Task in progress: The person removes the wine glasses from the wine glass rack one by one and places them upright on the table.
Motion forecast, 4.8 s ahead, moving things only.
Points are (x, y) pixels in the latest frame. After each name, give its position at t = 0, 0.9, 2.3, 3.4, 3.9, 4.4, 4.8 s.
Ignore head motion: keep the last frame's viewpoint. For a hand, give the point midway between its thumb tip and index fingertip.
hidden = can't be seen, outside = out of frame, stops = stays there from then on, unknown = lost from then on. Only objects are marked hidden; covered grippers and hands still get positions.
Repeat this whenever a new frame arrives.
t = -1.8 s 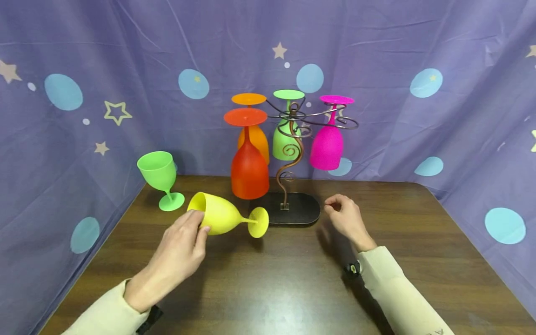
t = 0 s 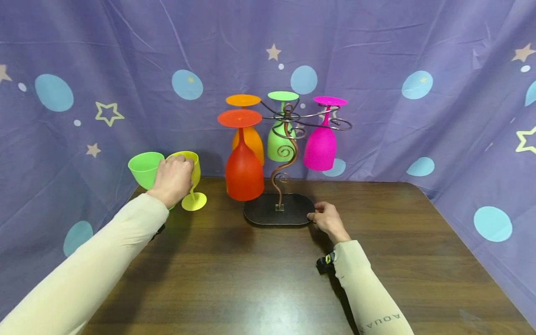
left hand: (183, 176) (189, 171) (238, 214) stops
right hand: (306, 210) (305, 211) (305, 211) (322, 182) (348, 108) (333, 104) (338, 102)

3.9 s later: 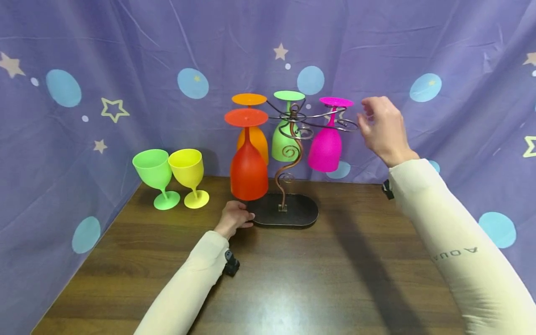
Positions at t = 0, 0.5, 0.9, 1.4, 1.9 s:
right hand: (355, 110) (340, 105) (345, 103) (338, 100) (325, 91)

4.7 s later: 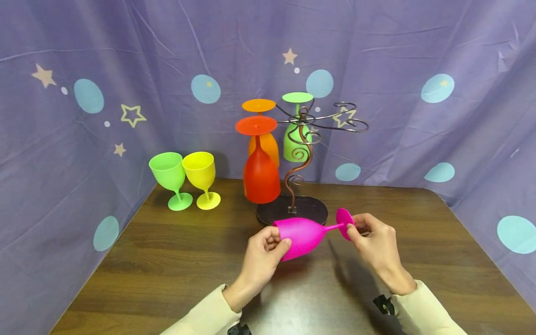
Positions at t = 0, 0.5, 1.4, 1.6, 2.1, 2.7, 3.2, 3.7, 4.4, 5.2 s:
pink plastic wine glass: (307, 234) (275, 235) (208, 206) (196, 198) (177, 194) stops
left hand: (283, 242) (255, 240) (196, 212) (188, 204) (177, 194) (175, 194) (176, 194) (184, 177) (229, 132) (256, 130)
right hand: (344, 225) (335, 220) (323, 206) (322, 207) (320, 209) stops

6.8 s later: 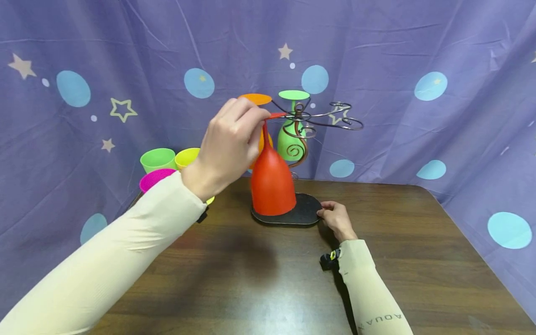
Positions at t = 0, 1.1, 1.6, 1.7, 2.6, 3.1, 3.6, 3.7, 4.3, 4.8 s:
red plastic wine glass: (271, 175) (260, 212) (278, 221) (280, 222) (331, 193) (367, 178) (387, 175) stops
left hand: (256, 116) (212, 183) (239, 208) (242, 211) (255, 215) (249, 207) stops
right hand: (313, 209) (303, 206) (284, 250) (287, 248) (335, 206) (368, 181) (386, 174) stops

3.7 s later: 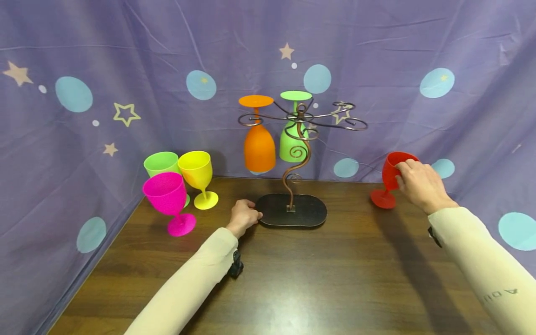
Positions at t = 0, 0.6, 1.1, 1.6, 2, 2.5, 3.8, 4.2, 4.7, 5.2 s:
orange plastic wine glass: (259, 142) (259, 142) (259, 142) (259, 142) (259, 142) (259, 142) (259, 142) (259, 142) (257, 144) (254, 153)
left hand: (252, 211) (252, 211) (252, 211) (252, 212) (251, 211) (252, 212) (227, 114) (244, 109) (244, 106) (238, 109)
right hand: (393, 174) (395, 174) (394, 172) (382, 171) (356, 187) (329, 207) (315, 210) stops

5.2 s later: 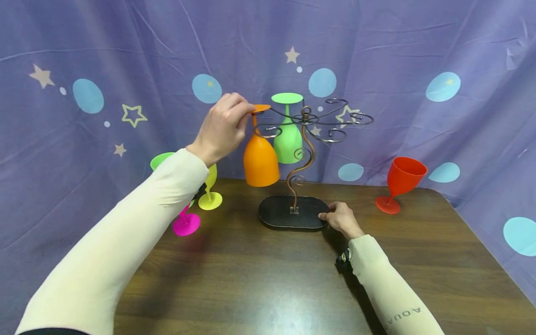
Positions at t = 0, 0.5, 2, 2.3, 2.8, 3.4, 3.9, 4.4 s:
orange plastic wine glass: (260, 154) (251, 149) (271, 176) (275, 187) (263, 211) (271, 229) (282, 227) (294, 232)
left hand: (245, 111) (241, 103) (269, 121) (269, 130) (238, 156) (234, 197) (251, 220) (266, 232)
right hand: (319, 212) (319, 212) (319, 213) (319, 212) (322, 208) (313, 216) (287, 260) (301, 253)

